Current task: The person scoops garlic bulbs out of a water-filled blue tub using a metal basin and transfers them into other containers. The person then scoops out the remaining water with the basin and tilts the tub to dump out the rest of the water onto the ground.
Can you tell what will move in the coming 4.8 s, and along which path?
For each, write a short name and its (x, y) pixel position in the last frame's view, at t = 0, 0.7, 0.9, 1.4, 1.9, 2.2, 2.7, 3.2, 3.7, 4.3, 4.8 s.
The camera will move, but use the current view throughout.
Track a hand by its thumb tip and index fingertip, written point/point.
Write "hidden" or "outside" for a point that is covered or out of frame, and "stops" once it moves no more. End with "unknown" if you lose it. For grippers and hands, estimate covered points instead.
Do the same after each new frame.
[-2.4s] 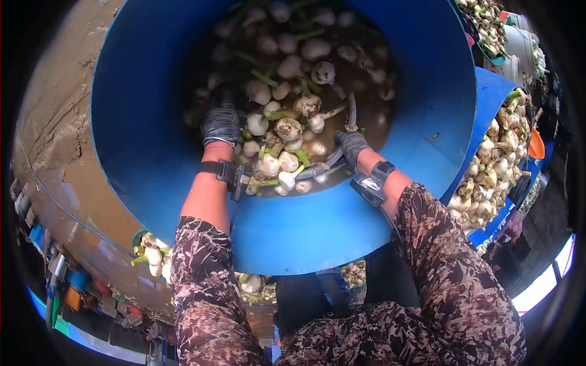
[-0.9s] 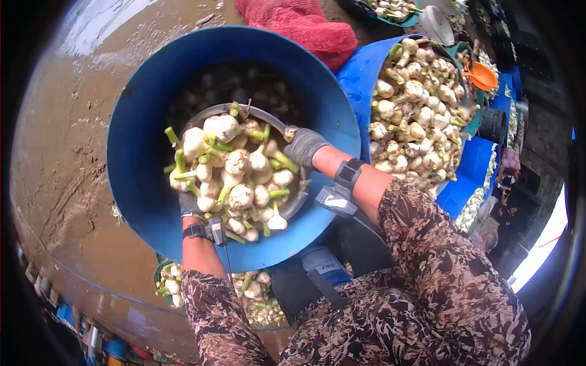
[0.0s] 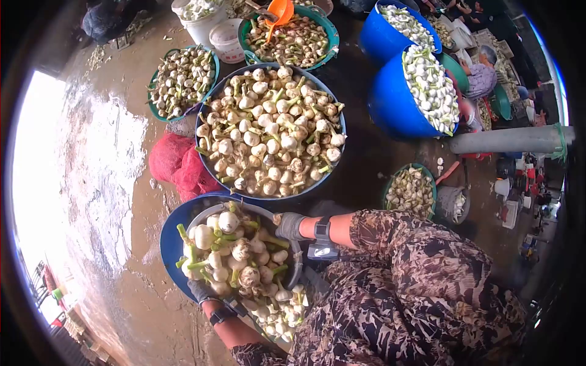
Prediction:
round metal basin: (243, 253) (329, 122) (361, 74) (381, 11) outside outside (333, 5) outside outside (343, 47) (346, 191)
heap of garlic bulbs: (236, 254) (279, 160) (312, 114) (369, 45) (347, 23) (338, 23) (316, 15) outside (305, 2) stops
left hand: (189, 267)/(195, 260) (260, 125)/(247, 115) (300, 63)/(294, 53) outside outside outside (342, 2)/(332, 3) (359, 24)/(353, 27) (352, 47)/(344, 50) (396, 103)/(388, 108) (414, 215)/(407, 216)
right hand: (281, 230)/(280, 230) (380, 115)/(376, 115) (404, 78)/(402, 79) (409, 35)/(407, 36) (376, 5)/(375, 5) (362, 2)/(362, 2) (344, 0)/(346, 2) outside outside (366, 18)/(360, 28) (376, 141)/(369, 145)

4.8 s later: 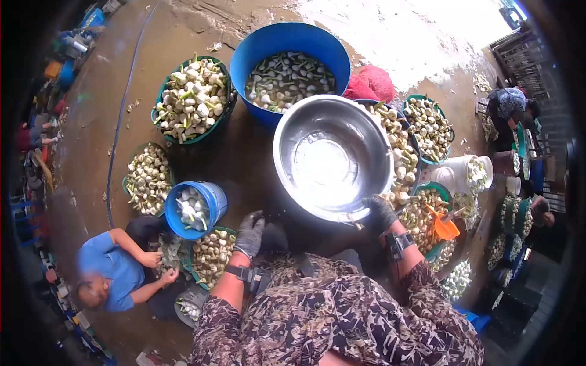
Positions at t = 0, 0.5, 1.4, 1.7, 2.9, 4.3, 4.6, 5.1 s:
round metal basin: (333, 158) (315, 74) (293, 54) (290, 66) (292, 79) (283, 90) (285, 85) (286, 80)
heap of garlic bulbs: hidden hidden hidden hidden (285, 99) (271, 113) (276, 103) (278, 92)
left hand: (264, 221)/(264, 214) (218, 148)/(221, 144) (270, 71)/(267, 72) (266, 77)/(262, 79) (273, 67)/(270, 73) (256, 79)/(254, 81) (257, 74)/(256, 75) (259, 66)/(255, 73)
right hand: (365, 202)/(359, 198) (346, 87)/(346, 79) (306, 51)/(306, 50) (308, 56)/(312, 55) (318, 78)/(322, 82) (317, 83)/(323, 91) (317, 84)/(321, 92) (323, 78)/(326, 86)

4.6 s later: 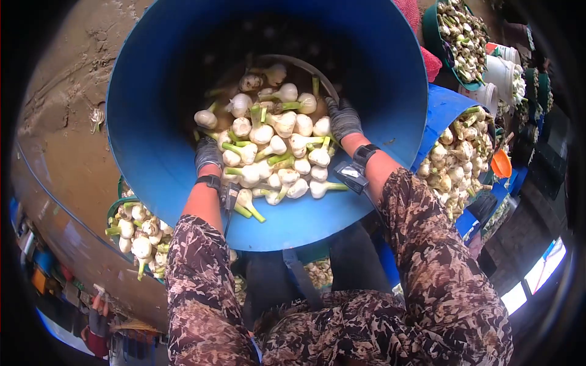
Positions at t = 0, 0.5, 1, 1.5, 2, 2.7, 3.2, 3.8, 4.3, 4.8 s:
round metal basin: (270, 128) (271, 128) (299, 148) (387, 200) (458, 218) (486, 229) (487, 190) (496, 180) (483, 192) (500, 157)
heap of garlic bulbs: (270, 142) (256, 131) (246, 145) (286, 142) (393, 163) (452, 204) (456, 179) (474, 152) (482, 135) (482, 135)
left hand: (208, 140)/(206, 135) (197, 128)/(200, 136) (190, 174)/(184, 163) (270, 153)/(261, 126) (454, 171)/(445, 158) (499, 210)/(495, 204) (490, 174)/(486, 173) (490, 169)/(488, 170) (479, 192)/(478, 194) (494, 176)/(492, 177)
right hand: (326, 97)/(334, 96) (344, 98)/(349, 98) (406, 136)/(401, 136) (458, 222)/(448, 217) (471, 244)/(466, 241) (479, 244)/(476, 243) (490, 200)/(487, 200) (504, 183)/(502, 184) (489, 192)/(486, 191) (475, 193)/(472, 194)

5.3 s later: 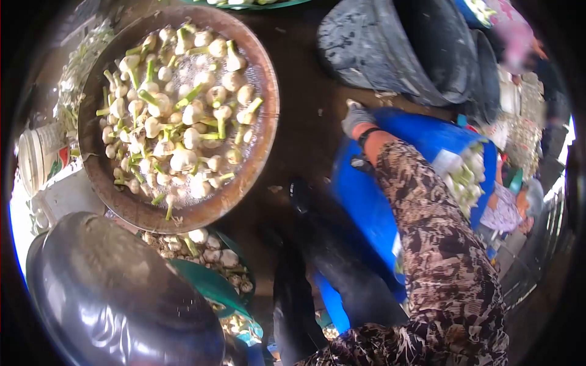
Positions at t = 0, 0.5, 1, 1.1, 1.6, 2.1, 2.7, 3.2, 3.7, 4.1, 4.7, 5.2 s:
round metal basin: (124, 293) (129, 300) (256, 335) outside outside outside outside outside outside outside outside (203, 360)
single garlic bulb with stem: (352, 104) (322, 119) hidden hidden hidden hidden hidden hidden hidden hidden hidden hidden
left hand: (216, 312)/(223, 301) (224, 320)/(231, 308) outside outside outside outside outside outside outside outside outside/(221, 365) (225, 352)/(227, 347)
right hand: (345, 118)/(352, 104) (321, 112)/(328, 106) outside/(328, 308) outside/(355, 361) outside outside outside outside outside outside outside (194, 363)/(189, 361)

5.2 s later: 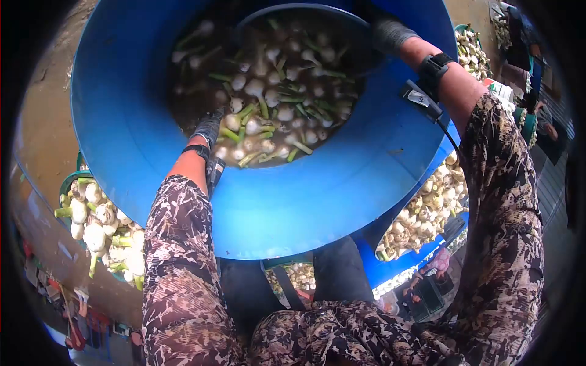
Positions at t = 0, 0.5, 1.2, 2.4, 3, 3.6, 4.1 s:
round metal basin: (307, 46) (308, 105) (313, 107) (341, 143) (358, 262) (314, 320) (319, 312)
heap of garlic bulbs: (275, 101) (293, 128) (307, 132) (331, 126) (361, 237) (314, 308) (317, 303)
left hand: (227, 105)/(213, 104) (272, 93)/(282, 109) (267, 104)/(259, 110) (229, 95)/(221, 100) (238, 334)/(233, 308) (306, 330)/(305, 321) (327, 312)/(324, 309)
right hand: (359, 31)/(355, 12) (362, 120)/(363, 124) (364, 119)/(366, 123) (405, 196)/(403, 181) (442, 221)/(439, 210) (347, 311)/(345, 309) (314, 315)/(314, 314)

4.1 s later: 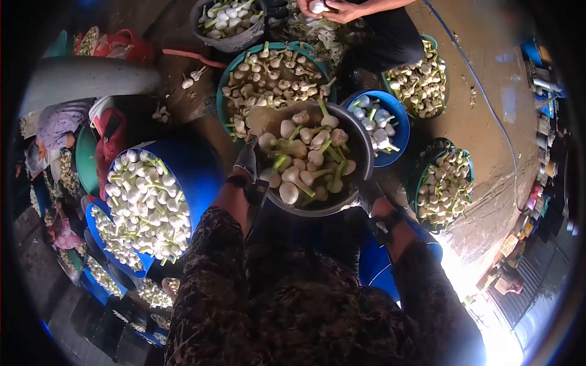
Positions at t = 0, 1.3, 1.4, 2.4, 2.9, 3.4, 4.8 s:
round metal basin: (311, 157) (315, 141) (316, 143) (440, 262) (414, 291) (416, 276) (404, 256)
large blue plastic tub: (394, 265) (394, 265) (394, 265) (394, 265) (404, 249) (393, 236) (396, 239)
heap of garlic bulbs: (307, 154) (265, 95) (265, 95) hidden hidden hidden hidden
left hand: (257, 134)/(269, 137) (289, 175)/(287, 170) (289, 177)/(286, 171) (427, 257)/(420, 252) (448, 255)/(457, 251) (447, 241)/(448, 237) (449, 243)/(449, 239)
right hand: (351, 181)/(351, 181) (325, 147)/(329, 149) (330, 152)/(332, 156) (423, 293)/(423, 288) (405, 300)/(404, 304) (407, 286)/(410, 289) (399, 259)/(398, 257)

